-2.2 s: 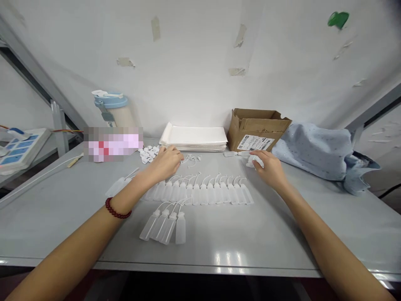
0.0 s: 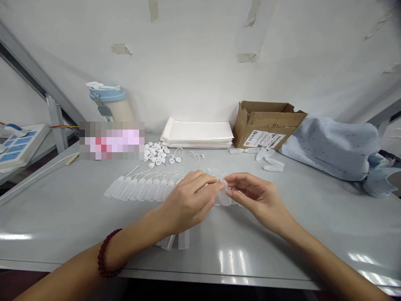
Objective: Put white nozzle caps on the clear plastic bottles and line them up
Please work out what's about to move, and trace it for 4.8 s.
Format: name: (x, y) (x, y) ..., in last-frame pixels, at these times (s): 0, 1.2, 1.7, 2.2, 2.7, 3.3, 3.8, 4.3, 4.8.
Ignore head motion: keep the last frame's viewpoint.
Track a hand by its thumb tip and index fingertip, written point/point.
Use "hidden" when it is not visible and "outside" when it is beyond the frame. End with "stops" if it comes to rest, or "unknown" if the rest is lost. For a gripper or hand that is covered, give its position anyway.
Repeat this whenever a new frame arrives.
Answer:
clear plastic bottle: (224, 193) (221, 197) (224, 200) (218, 205) (215, 210) (196, 231) (192, 235) (190, 234) (189, 234)
white nozzle cap: (222, 181) (223, 181) (227, 183) (223, 191) (219, 195) (197, 212) (194, 217) stops
left hand: (213, 192)/(229, 188) (221, 205)/(227, 182) (228, 211)/(230, 188) (222, 210)/(220, 190) (215, 215)/(220, 194) (193, 241)/(201, 215) (190, 247)/(196, 225) (188, 247)/(195, 225) (188, 246)/(192, 227)
right hand: (228, 191)/(225, 182) (230, 187)/(225, 183) (230, 187)/(227, 185) (222, 200)/(220, 192) (219, 203)/(210, 193) (226, 195)/(219, 190) (228, 196)/(221, 194) (218, 211)/(212, 208) (208, 242)/(194, 225)

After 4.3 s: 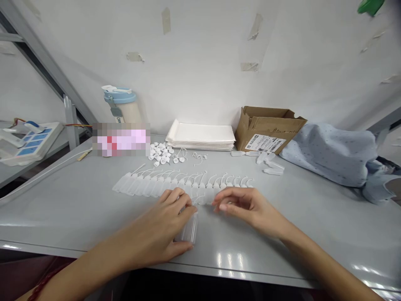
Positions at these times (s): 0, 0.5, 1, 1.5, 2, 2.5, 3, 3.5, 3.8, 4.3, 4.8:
clear plastic bottle: hidden hidden hidden hidden hidden hidden (269, 163) (270, 167) (271, 169) (257, 162) (239, 174)
white nozzle cap: hidden hidden hidden hidden hidden hidden hidden hidden (191, 150) (207, 160) (224, 169)
left hand: (189, 240)/(197, 220) (190, 240)/(193, 222) (191, 238)/(194, 222) (191, 240)/(192, 224) (191, 246)/(195, 223) (192, 181)/(194, 178) (193, 164)/(198, 168) (193, 159)/(193, 163) (190, 152)/(189, 156) (206, 160)/(206, 164) (215, 164)/(216, 171)
right hand: (218, 206)/(213, 204) (208, 235)/(196, 219) (208, 235)/(194, 219) (207, 238)/(193, 219) (207, 239)/(195, 222) (225, 195)/(221, 194) (265, 162)/(262, 159) (269, 171)/(263, 167) (276, 174)/(265, 169) (254, 162)/(253, 158) (238, 178)/(238, 170)

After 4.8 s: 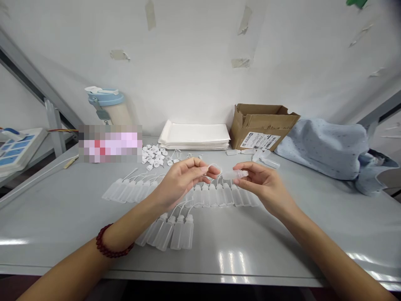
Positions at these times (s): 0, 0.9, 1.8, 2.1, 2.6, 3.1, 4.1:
clear plastic bottle: (234, 175) (228, 182) (224, 188) (225, 192) (224, 193) (222, 196) (196, 238)
white nozzle cap: (218, 171) (220, 180) (222, 179) (223, 179) (224, 178) (223, 182) (198, 218)
left hand: (208, 166)/(210, 173) (217, 174)/(224, 181) (216, 182)/(221, 180) (217, 186)/(222, 182) (227, 206)/(228, 181) (221, 203)/(228, 187) (198, 251)/(203, 230)
right hand: (233, 179)/(233, 170) (228, 189)/(222, 177) (227, 189)/(220, 180) (229, 187)/(216, 178) (229, 186)/(216, 177) (226, 189)/(216, 176) (234, 178)/(229, 174)

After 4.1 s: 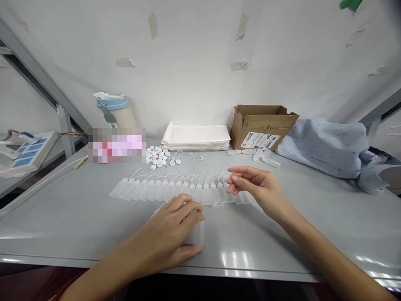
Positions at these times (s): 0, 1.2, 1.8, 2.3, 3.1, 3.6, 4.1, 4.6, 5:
clear plastic bottle: hidden hidden (263, 156) (267, 160) (261, 159) (223, 185) (221, 185) (219, 189) (220, 188)
white nozzle cap: hidden (201, 157) (201, 157) (202, 160) (202, 164) (211, 180) (212, 180) (212, 181) (216, 182)
left hand: (199, 245)/(204, 226) (202, 248)/(204, 222) (196, 160)/(198, 160) (198, 165)/(203, 168) (203, 162)/(204, 161) (215, 178)/(217, 178) (218, 177)/(220, 181) (217, 178)/(217, 186) (218, 179)/(219, 186)
right hand: (233, 175)/(228, 172) (236, 170)/(233, 170) (259, 160)/(258, 152) (264, 164)/(260, 155) (262, 163)/(259, 157) (223, 189)/(216, 180) (221, 191)/(220, 176) (222, 194)/(216, 180) (220, 195)/(219, 182)

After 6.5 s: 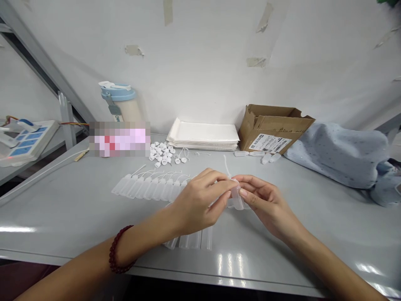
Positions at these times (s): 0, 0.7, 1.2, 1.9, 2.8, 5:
clear plastic bottle: (237, 197) (235, 198) (232, 200) (232, 207) (219, 243) (216, 238)
white nozzle cap: (234, 181) (235, 183) (235, 183) (233, 190) (217, 222) (217, 220)
left hand: (227, 192)/(242, 188) (236, 211)/(239, 182) (229, 201)/(238, 184) (235, 217)/(238, 195) (220, 255)/(225, 230) unknown
right hand: (240, 190)/(230, 180) (239, 190)/(227, 181) (238, 187)/(227, 182) (236, 191)/(223, 189) (250, 180)/(243, 187) (268, 163)/(262, 161)

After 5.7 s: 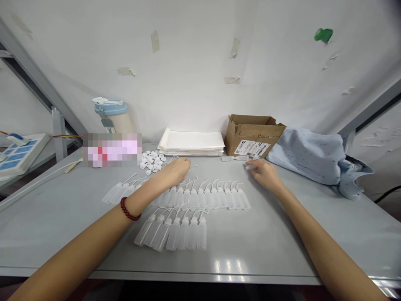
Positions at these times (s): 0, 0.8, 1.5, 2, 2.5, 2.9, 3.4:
clear plastic bottle: (250, 166) (247, 171) (221, 188) (218, 190) (217, 194) (218, 196) (217, 200)
white nozzle cap: hidden (204, 174) (213, 182) (214, 186) (218, 186) (220, 184) (219, 190)
left hand: (182, 169)/(186, 172) (203, 173)/(203, 173) (211, 182)/(212, 183) (212, 184)/(212, 186) (216, 201)/(220, 189) (221, 206)/(218, 189) (221, 213)/(218, 192)
right hand: (255, 171)/(245, 165) (241, 170)/(237, 165) (222, 192)/(216, 181) (221, 195)/(213, 185) (217, 194)/(221, 188) (219, 191)/(225, 188) (215, 197)/(223, 192)

